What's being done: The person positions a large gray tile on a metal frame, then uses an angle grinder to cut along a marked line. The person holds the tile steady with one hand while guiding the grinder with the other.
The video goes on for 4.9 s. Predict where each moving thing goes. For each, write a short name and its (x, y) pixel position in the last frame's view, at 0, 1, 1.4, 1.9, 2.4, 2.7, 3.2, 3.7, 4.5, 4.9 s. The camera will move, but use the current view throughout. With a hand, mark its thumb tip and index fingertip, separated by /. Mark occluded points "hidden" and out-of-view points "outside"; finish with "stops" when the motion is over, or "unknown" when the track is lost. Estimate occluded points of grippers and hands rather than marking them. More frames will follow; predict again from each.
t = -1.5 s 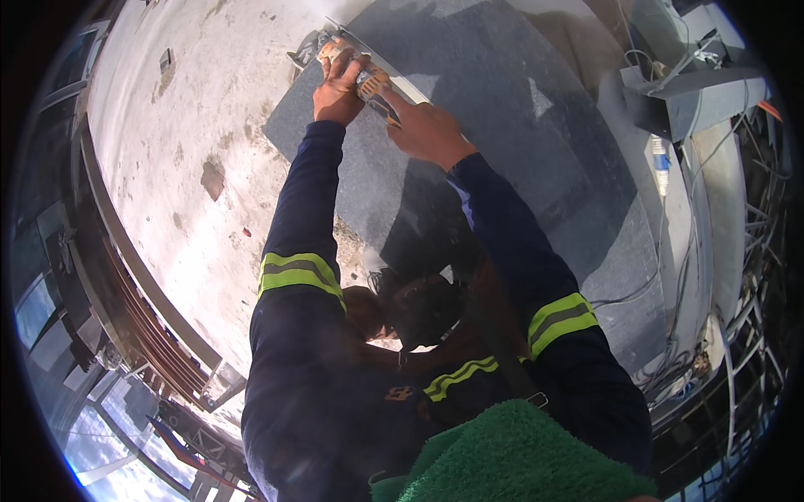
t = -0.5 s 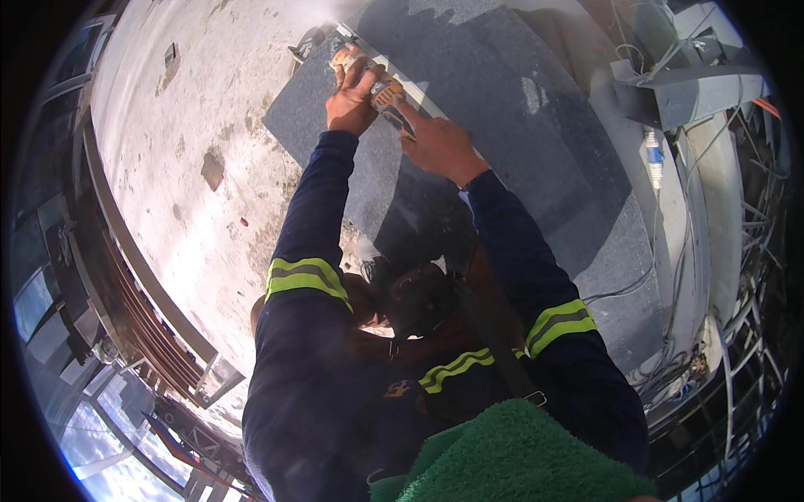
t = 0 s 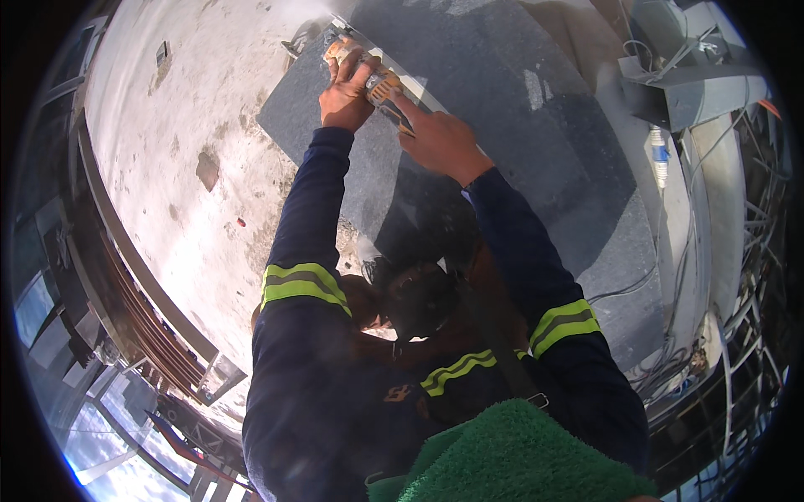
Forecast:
orange angle grinder: (374, 79) (376, 85) (360, 65) (373, 78) (363, 65) (366, 70) (366, 70) (375, 78) (368, 73) (369, 73)
left hand: (379, 91)/(378, 62) (380, 93)/(379, 65) (365, 74)/(364, 48) (378, 88)/(376, 60) (369, 79)/(367, 52) (372, 81)/(369, 54) (373, 80)/(371, 54) (379, 88)/(378, 59) (372, 80)/(371, 55) (374, 82)/(372, 55)
right hand: (405, 137)/(399, 93) (406, 138)/(399, 98) (386, 114)/(382, 80) (401, 134)/(396, 91) (389, 120)/(385, 79) (392, 124)/(388, 82) (392, 124)/(388, 83) (402, 135)/(398, 90) (395, 126)/(391, 84) (395, 127)/(391, 89)

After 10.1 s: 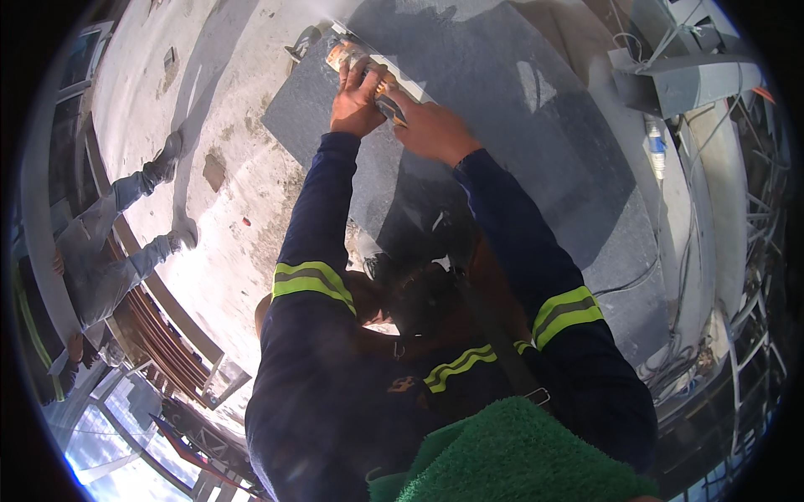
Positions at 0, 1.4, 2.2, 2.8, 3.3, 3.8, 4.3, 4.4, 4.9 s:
orange angle grinder: (374, 80) (388, 93) (381, 88) (382, 87) (397, 99) (386, 90) (378, 81) (384, 89) (401, 103)
left hand: (390, 99)/(387, 68) (406, 115)/(403, 82) (400, 111)/(397, 78) (401, 110)/(396, 79) (415, 127)/(413, 92) (404, 114)/(401, 80) (393, 105)/(392, 71) (400, 111)/(398, 77) (417, 129)/(415, 94)
right hand: (398, 129)/(392, 89) (414, 150)/(409, 104) (409, 143)/(406, 101) (411, 142)/(405, 101) (425, 159)/(420, 114) (414, 147)/(409, 104) (404, 130)/(398, 91) (412, 140)/(406, 99) (429, 162)/(424, 116)

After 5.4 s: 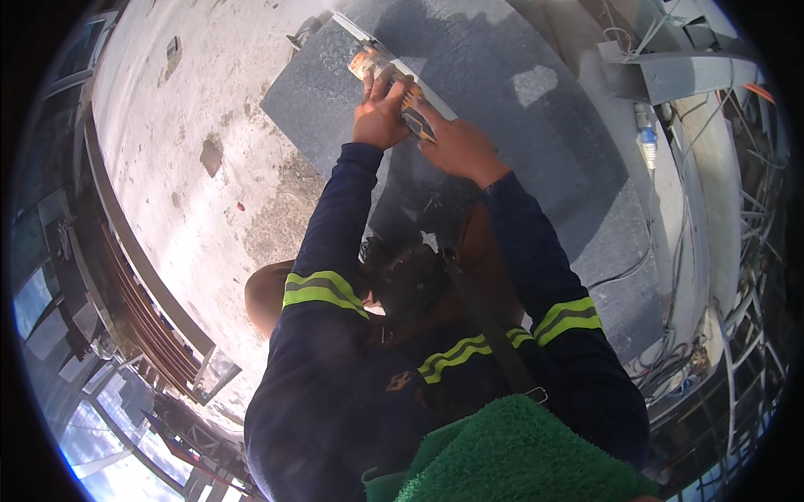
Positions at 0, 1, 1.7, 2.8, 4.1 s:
orange angle grinder: (397, 89) (395, 87) (374, 67) (405, 97) (386, 79)
left hand: (412, 115)/(412, 80) (408, 117)/(409, 79) (386, 90)/(386, 57) (421, 124)/(420, 89) (401, 105)/(399, 68)
right hand: (424, 144)/(420, 102) (422, 141)/(416, 103) (396, 112)/(390, 75) (430, 156)/(428, 112) (415, 131)/(408, 95)

